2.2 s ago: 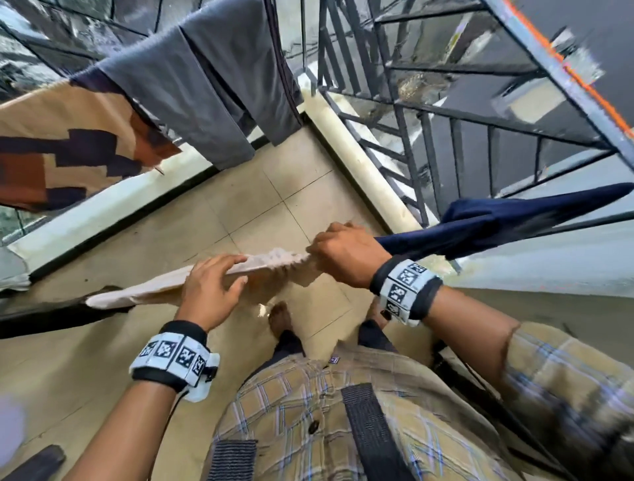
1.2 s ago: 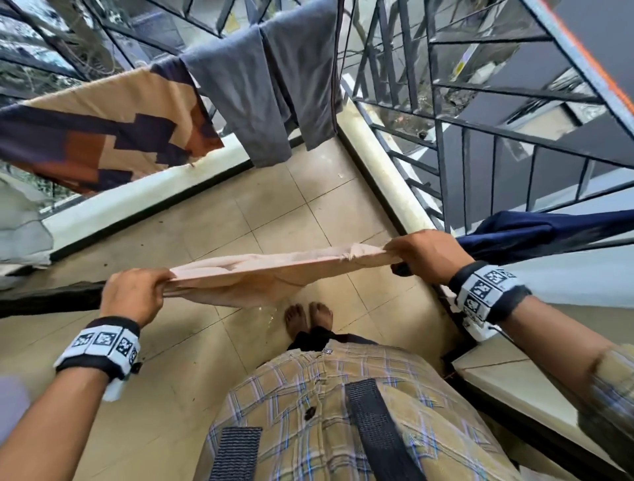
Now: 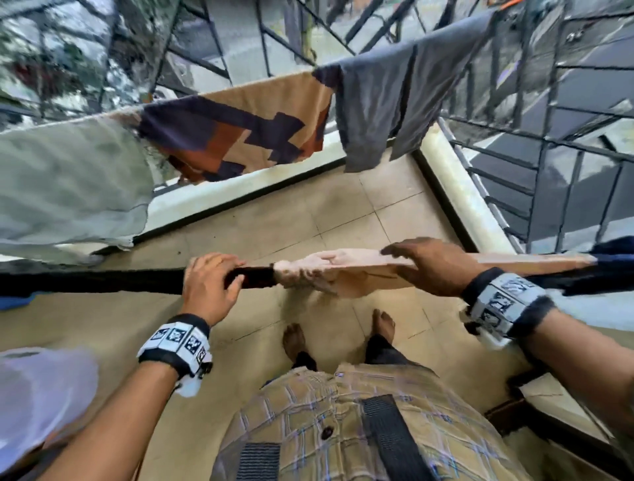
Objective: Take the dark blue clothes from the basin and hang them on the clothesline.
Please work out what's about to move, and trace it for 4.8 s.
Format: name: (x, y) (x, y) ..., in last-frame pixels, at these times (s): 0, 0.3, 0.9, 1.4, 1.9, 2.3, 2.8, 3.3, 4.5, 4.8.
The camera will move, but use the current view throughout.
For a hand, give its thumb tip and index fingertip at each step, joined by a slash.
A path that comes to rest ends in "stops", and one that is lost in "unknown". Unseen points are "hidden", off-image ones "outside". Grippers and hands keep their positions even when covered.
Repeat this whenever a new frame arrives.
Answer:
pale pink garment: (376, 270) (417, 271) (417, 271) (417, 271) (417, 271) (413, 272) (411, 270) (409, 274) hidden hidden
black garment: (139, 281) (108, 284) (111, 280) (109, 288) (96, 292) (58, 282) (86, 283) (82, 286) (162, 272) (68, 293)
bright blue garment: (12, 301) (12, 301) (12, 301) (12, 301) (12, 301) (12, 301) (12, 301) (12, 301) (12, 301) outside
left hand: (238, 278)/(239, 270) (193, 287)/(194, 272) (74, 297)/(83, 280) outside outside (115, 293)/(132, 264) (177, 297)/(193, 273) (179, 298)/(194, 277) outside outside
right hand: (389, 270)/(378, 252) (258, 276)/(252, 266) (181, 280)/(183, 264) (105, 298)/(122, 284) (118, 285)/(131, 263) (250, 297)/(275, 264) (226, 283)/(258, 254) (231, 283)/(268, 257) outside outside

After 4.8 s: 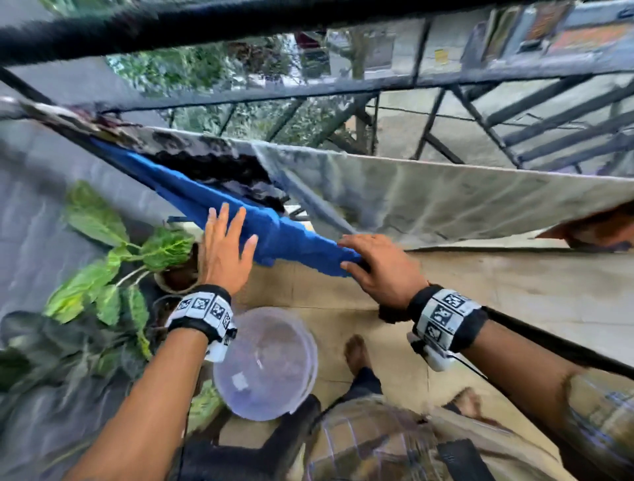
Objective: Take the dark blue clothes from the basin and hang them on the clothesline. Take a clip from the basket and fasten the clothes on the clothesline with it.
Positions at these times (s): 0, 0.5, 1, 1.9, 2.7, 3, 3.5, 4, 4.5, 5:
bright blue garment: (243, 223) (231, 221) (221, 212) (194, 206) (225, 219) (208, 213) (164, 194) stops
left hand: (250, 235)/(238, 211) (208, 198)/(187, 187) (170, 166)/(132, 159) unknown
right hand: (344, 269)/(339, 248) (292, 251)/(295, 226) (249, 233)/(257, 212) (314, 257)/(315, 221) (356, 257)/(348, 254) (364, 251)/(352, 244) (323, 367)/(311, 365) outside outside outside

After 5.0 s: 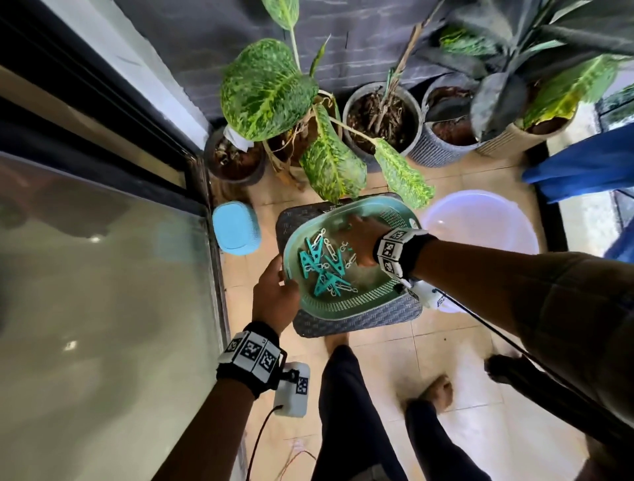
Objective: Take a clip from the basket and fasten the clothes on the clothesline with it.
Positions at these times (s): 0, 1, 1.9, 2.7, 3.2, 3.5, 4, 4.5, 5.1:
green plastic basket: (347, 260) outside outside outside outside outside outside outside outside
left hand: (294, 283)/(301, 259) (621, 224)/outside outside outside outside outside outside outside outside
right hand: (365, 257)/(331, 229) outside outside outside outside outside outside outside outside

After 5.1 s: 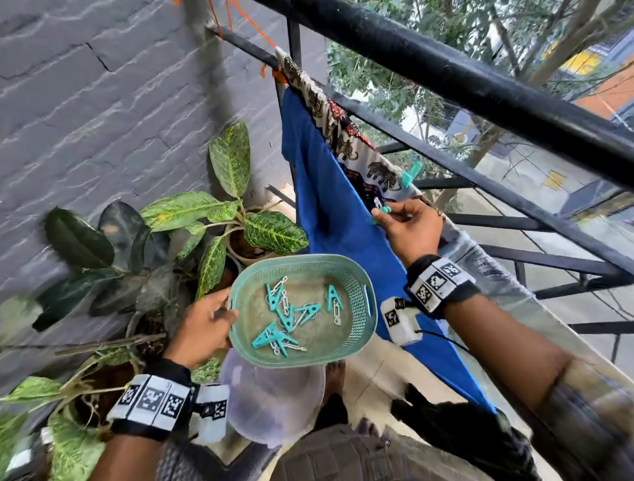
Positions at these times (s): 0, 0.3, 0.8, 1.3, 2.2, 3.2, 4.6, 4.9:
green plastic basket: (302, 310) (300, 299) (321, 311) (329, 351) (378, 384) (501, 423) outside outside
teal clothes clip: hidden hidden hidden hidden (401, 365) hidden (612, 353) (612, 353)
left hand: (236, 311)/(248, 288) (234, 303)/(244, 278) (251, 307)/(267, 284) (265, 330)/(281, 300) (306, 351)/(338, 345) (429, 356)/(461, 341) outside outside
right hand: (374, 211)/(385, 214) (364, 223)/(380, 220) (321, 280)/(301, 273) (297, 313)/(290, 311) (400, 366)/(393, 348) (607, 356)/(604, 354) outside/(500, 469) outside

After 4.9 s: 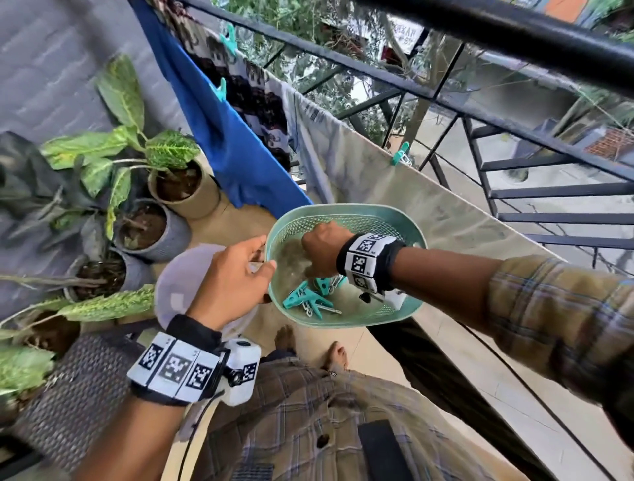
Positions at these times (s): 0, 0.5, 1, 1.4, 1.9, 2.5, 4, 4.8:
green plastic basket: (345, 266) (316, 286) (283, 342) (312, 364) (334, 351) (300, 336) outside outside
teal clothes clip: hidden (304, 259) (425, 306) (436, 339) (434, 334) stops
left hand: (275, 261)/(293, 243) (250, 278)/(268, 265) (231, 311)/(250, 298) (261, 326)/(286, 313) (278, 315)/(298, 294) (227, 308)/(246, 288) outside outside
right hand: (302, 273)/(315, 255) (294, 270)/(297, 245) (431, 312)/(439, 308) (440, 342)/(442, 340) (423, 347)/(436, 321) (368, 353)/(376, 349) outside outside

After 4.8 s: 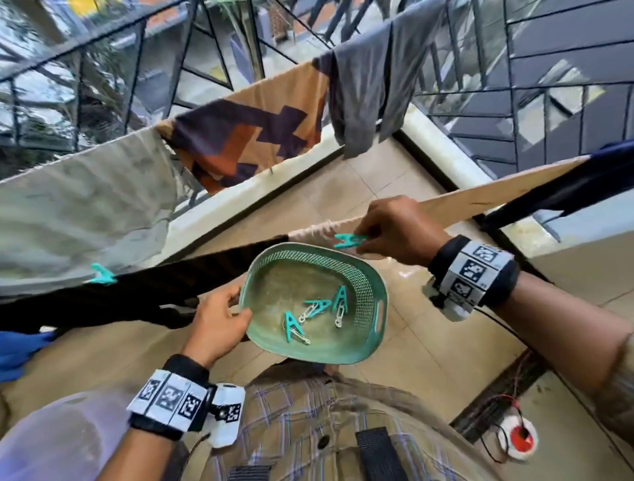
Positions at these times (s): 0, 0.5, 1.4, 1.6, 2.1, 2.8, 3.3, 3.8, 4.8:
green plastic basket: (314, 303) (366, 271) (426, 251) (425, 250) (444, 249) (447, 254) (412, 259) (311, 236) (239, 146)
teal clothes clip: (348, 240) (443, 206) (442, 195) (445, 188) stops
teal clothes clip: (293, 327) (293, 327) (293, 327) (293, 327) (293, 327) (392, 269) (379, 261) (301, 220) (251, 61)
left hand: (248, 313)/(261, 281) (302, 270)/(320, 238) (369, 278)/(376, 240) (371, 278)/(368, 244) (393, 276)/(399, 243) (405, 279)/(395, 244) (367, 289)/(348, 261) (242, 284)/(251, 246) (186, 180)/(179, 151)
right hand: (359, 250)/(362, 235) (453, 208)/(453, 199) (454, 197)/(457, 182) (447, 198)/(436, 176) (413, 275)/(421, 262) (401, 273)/(405, 261) (387, 275)/(381, 269) (295, 228)/(287, 222) (254, 62)/(252, 54)

